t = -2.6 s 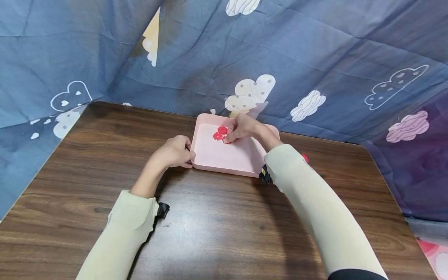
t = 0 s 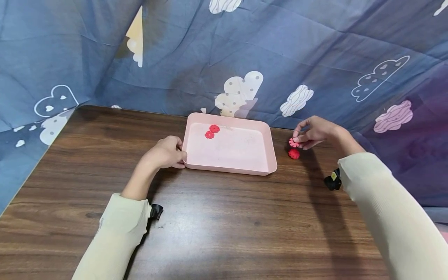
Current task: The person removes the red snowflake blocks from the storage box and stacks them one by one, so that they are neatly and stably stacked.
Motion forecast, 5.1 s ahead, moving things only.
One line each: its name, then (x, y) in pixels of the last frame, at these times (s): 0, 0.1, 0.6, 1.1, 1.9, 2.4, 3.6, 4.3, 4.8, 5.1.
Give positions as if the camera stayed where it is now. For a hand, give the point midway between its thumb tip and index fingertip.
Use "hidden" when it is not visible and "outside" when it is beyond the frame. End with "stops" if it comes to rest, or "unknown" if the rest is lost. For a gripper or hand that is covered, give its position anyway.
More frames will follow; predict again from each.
red snowflake block: (294, 142) (295, 145) (296, 151) stops
red snowflake block: (214, 128) (214, 128) (214, 128) (214, 128) (214, 128) (214, 128) (220, 136) (226, 139) (234, 136) (245, 134)
right hand: (302, 140) (304, 143) (304, 149) (303, 149) (293, 137) (266, 128) (227, 138) (234, 136) (244, 133) (252, 132)

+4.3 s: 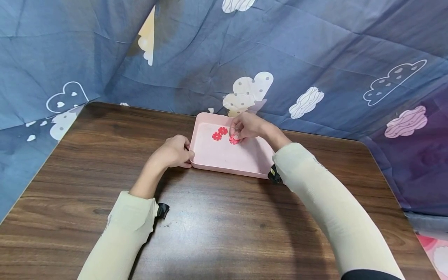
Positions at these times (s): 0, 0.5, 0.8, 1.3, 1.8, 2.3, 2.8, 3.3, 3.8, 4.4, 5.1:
red snowflake block: (234, 140) (242, 137) (253, 135) (275, 136) (296, 143) (304, 151) (303, 154) stops
right hand: (241, 137) (252, 134) (260, 133) (282, 133) (304, 140) (314, 149) (312, 151) (312, 148) (300, 139) (276, 129) (241, 130)

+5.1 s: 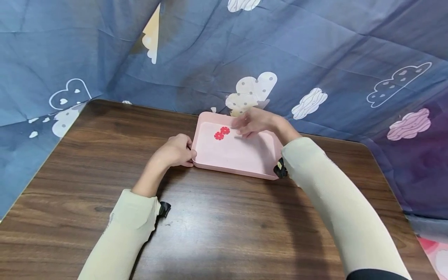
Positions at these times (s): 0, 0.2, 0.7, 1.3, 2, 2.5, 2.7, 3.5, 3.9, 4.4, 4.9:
red snowflake block: (225, 130) (225, 130) (227, 134) (231, 137) (243, 134) (258, 133) (266, 131) (301, 144) (307, 152) stops
right hand: (243, 130) (235, 131) (235, 135) (239, 136) (251, 132) (265, 131) (272, 129) (310, 141) (316, 148) stops

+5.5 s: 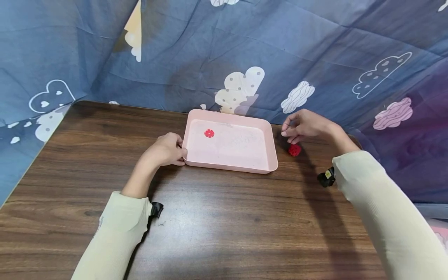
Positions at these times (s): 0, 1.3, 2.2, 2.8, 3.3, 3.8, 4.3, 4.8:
red snowflake block: (209, 133) (209, 133) (208, 133) (213, 133) (222, 131) (240, 127) (262, 125) (287, 133)
right hand: (290, 134) (228, 130) (217, 134) (222, 131) (231, 129) (249, 126) (271, 124) (296, 131)

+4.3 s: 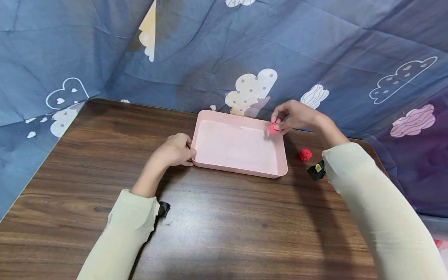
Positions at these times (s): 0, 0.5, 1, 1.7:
red snowflake block: (273, 128) (299, 137) (308, 148) (306, 152)
right hand: (282, 127) (308, 135) (318, 147) (317, 150)

